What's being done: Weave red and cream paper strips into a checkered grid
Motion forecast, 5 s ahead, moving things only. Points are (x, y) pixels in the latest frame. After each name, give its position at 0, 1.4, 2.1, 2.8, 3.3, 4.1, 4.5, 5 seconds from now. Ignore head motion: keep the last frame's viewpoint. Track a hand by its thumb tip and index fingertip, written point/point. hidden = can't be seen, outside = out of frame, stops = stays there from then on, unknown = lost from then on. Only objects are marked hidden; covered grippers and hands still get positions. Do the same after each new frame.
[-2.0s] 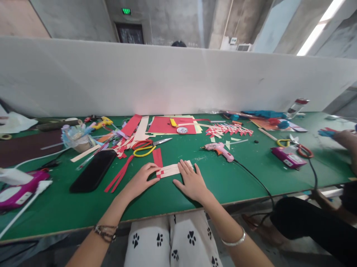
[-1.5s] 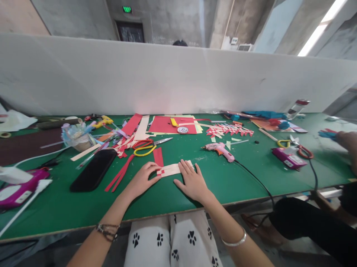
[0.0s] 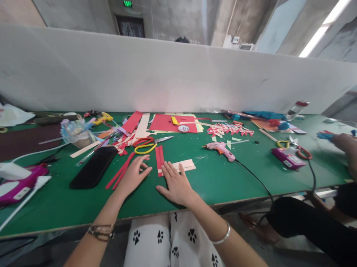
folded red paper strip: (120, 171) (177, 153) (194, 162) (200, 162) (196, 163) (198, 161) (191, 160) (195, 165)
left hand: (150, 167)/(149, 158) (171, 163)/(174, 167) (174, 170)/(177, 167) (172, 171)/(171, 172) (170, 169)/(170, 172) (169, 169)/(168, 172) (169, 171)/(168, 174) (170, 172)/(170, 174)

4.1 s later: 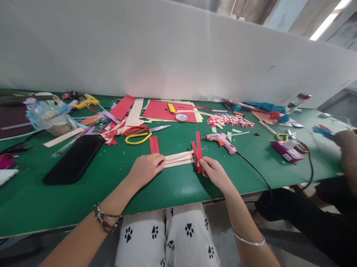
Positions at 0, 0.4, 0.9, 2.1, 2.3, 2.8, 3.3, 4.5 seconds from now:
folded red paper strip: (198, 154) (191, 153) (195, 158) (195, 160) (195, 160) (195, 159) (196, 165) (196, 165)
left hand: (164, 162)/(163, 165) (164, 164)/(163, 167) (165, 165)/(166, 167) (185, 162)/(190, 159) (186, 162)/(190, 158) (185, 160)/(192, 158) (189, 159)/(192, 158) (189, 161)/(185, 160)
right hand: (199, 159)/(199, 168) (194, 161)/(196, 172) (196, 164)/(195, 167) (196, 167)/(194, 169) (197, 166)/(194, 169) (198, 166)/(195, 168) (199, 170)/(193, 169) (198, 167)/(193, 168)

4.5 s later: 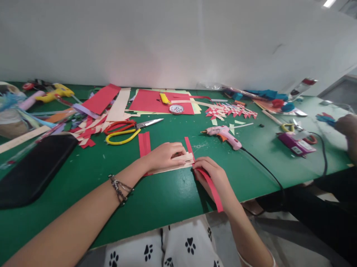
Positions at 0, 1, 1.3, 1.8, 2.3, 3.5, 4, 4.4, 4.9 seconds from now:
left hand: (187, 163)/(182, 161) (186, 156)/(181, 160) (185, 152)/(180, 157) (183, 152)/(180, 158) (182, 152)/(182, 156) (180, 151)/(173, 154) stops

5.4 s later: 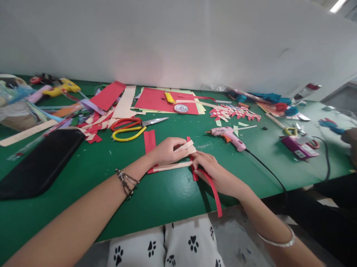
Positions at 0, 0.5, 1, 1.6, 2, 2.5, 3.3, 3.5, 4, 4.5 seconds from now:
folded red paper strip: (196, 168) (197, 168) (197, 169) (196, 169) (196, 171) (196, 170) (196, 170) (195, 170) (195, 165) (193, 156)
left hand: (188, 150)/(180, 153) (189, 149)/(179, 153) (187, 150)/(178, 153) (188, 150)/(185, 157) (188, 151)/(188, 156) (185, 149)/(180, 152) (188, 155)/(186, 156) (188, 153)/(184, 156) (188, 152)/(179, 155) (189, 150)/(178, 153)
right hand: (200, 170)/(199, 174) (201, 170)/(198, 173) (201, 170)/(197, 173) (200, 171)/(196, 177) (199, 173)/(193, 177) (201, 173)/(195, 176) (200, 173)/(195, 175) (200, 173)/(195, 175) (197, 167)/(195, 172) (195, 157)/(196, 159)

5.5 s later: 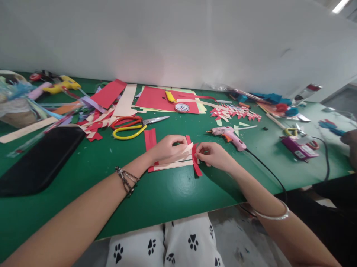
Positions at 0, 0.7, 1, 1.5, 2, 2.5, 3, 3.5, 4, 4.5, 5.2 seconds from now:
folded red paper strip: (195, 157) (194, 153) (194, 153) (194, 153) (194, 153) (194, 155) (193, 155) (194, 155) (193, 154) (192, 152) (190, 151)
left hand: (185, 146)/(183, 151) (180, 146)/(180, 149) (180, 146)/(182, 150) (180, 146)/(181, 150) (180, 147)/(182, 149) (180, 149)/(182, 149) (184, 151)/(185, 152) (186, 145)/(188, 149) (149, 144)/(148, 137) (151, 162)/(152, 145) (155, 169)/(156, 152)
right hand: (196, 156)/(198, 157) (196, 154)/(198, 157) (196, 154)/(198, 157) (195, 155)/(197, 157) (196, 155)/(197, 157) (195, 156)/(198, 156) (195, 156)/(199, 156) (203, 162)/(199, 147) (202, 181)/(192, 150) (201, 178)/(190, 151) (198, 177)/(189, 152)

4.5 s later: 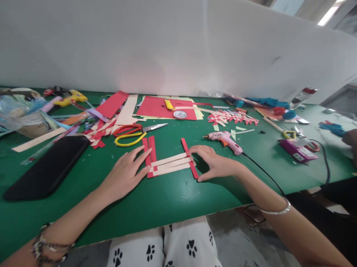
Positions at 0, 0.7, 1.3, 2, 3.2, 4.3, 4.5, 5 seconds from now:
left hand: (150, 167)/(151, 151) (154, 173)/(155, 157) (174, 188)/(180, 164) (180, 194)/(185, 168) (166, 179)/(171, 162) stops
right hand: (198, 182)/(188, 156) (195, 181)/(186, 157) (191, 167)/(185, 153) (192, 164)/(183, 148) (192, 180)/(183, 155) (189, 175)/(185, 164) stops

